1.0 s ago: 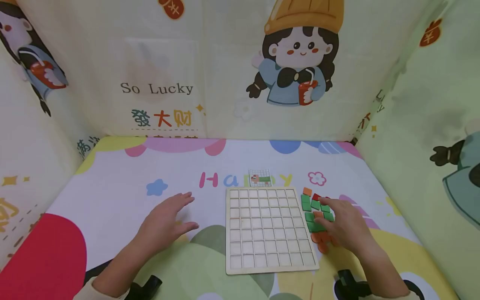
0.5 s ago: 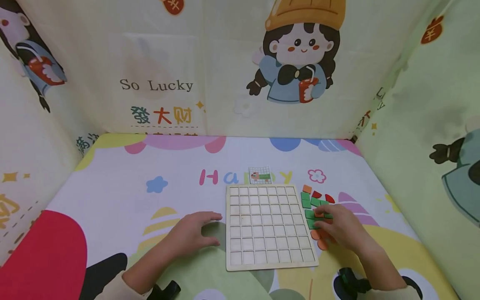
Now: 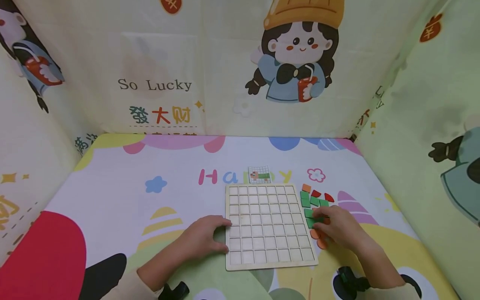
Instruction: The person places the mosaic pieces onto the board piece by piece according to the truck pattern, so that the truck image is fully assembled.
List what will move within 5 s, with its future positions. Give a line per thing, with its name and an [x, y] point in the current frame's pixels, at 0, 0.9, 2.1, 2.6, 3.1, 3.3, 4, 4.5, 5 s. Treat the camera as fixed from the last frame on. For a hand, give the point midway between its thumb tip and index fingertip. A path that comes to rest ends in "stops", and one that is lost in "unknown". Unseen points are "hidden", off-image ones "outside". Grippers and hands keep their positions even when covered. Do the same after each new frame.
green square tile: [311, 223] [311, 223] [311, 223] [311, 223] [311, 223] [311, 223] [310, 219] [306, 218] [301, 220]
left hand: [229, 240] [232, 248] [232, 247] [232, 246] [233, 242] [232, 239] [230, 221] stops
right hand: [313, 225] [311, 226] [311, 225] [310, 224] [311, 224] [311, 224] [311, 223] [307, 222] [301, 223]

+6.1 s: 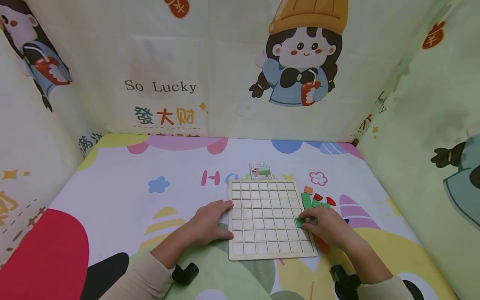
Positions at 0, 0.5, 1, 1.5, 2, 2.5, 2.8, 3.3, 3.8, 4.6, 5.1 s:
green square tile: [309, 212] [309, 212] [309, 212] [310, 214] [311, 215] [310, 216] [310, 215] [304, 214] [297, 219] [290, 221] [290, 222]
right hand: [300, 226] [308, 219] [311, 220] [312, 220] [312, 221] [311, 221] [312, 220] [306, 217] [298, 221] [292, 224] [292, 226]

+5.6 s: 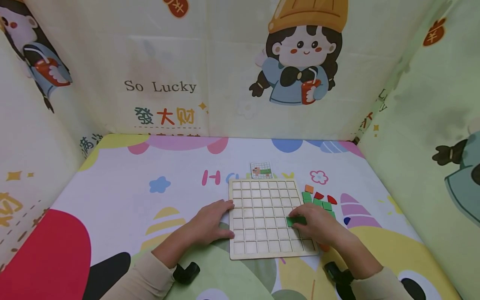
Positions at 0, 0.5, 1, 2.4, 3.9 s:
right hand: [292, 225] [292, 225] [295, 221] [323, 225] [318, 225]

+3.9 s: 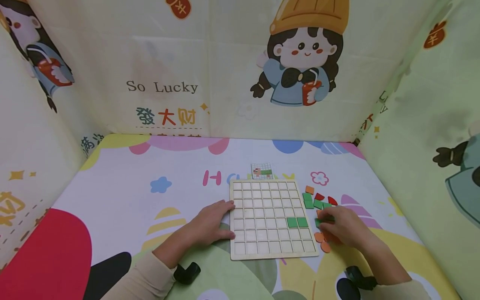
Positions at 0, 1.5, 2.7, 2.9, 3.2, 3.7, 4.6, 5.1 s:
green square tile: [319, 223] [313, 220] [298, 217] [294, 218] [291, 219] [286, 222] [282, 223] [281, 223]
right hand: [319, 225] [314, 224] [299, 221] [296, 221] [292, 223] [288, 225] [283, 227] [282, 225]

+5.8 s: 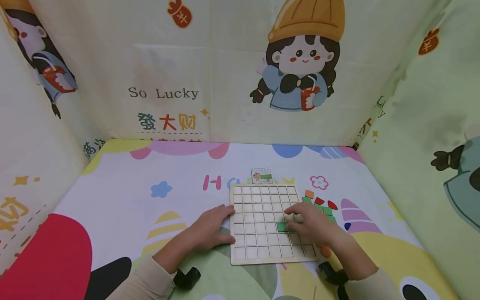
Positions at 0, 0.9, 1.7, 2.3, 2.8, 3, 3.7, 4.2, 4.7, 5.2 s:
green square tile: hidden [308, 208] [310, 213] [310, 214] [310, 213] [310, 213] [306, 211] [297, 213] [287, 216] [278, 220]
right hand: [287, 222] [310, 211] [310, 218] [311, 218] [311, 218] [311, 218] [308, 213] [298, 216] [288, 219] [279, 223]

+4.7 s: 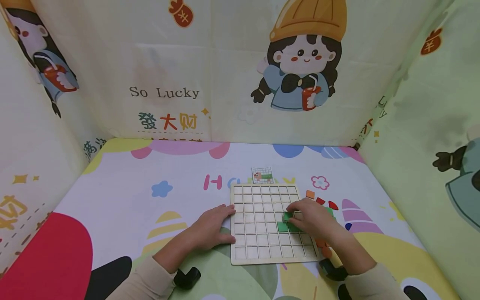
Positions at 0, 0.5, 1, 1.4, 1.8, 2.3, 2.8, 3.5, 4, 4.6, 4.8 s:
green square tile: [287, 217] [279, 220] [274, 223] [272, 225] stops
right hand: [288, 219] [280, 223] [275, 227] [273, 229] [273, 229] [273, 230] [272, 230] [272, 231] [271, 230] [294, 208] [301, 204]

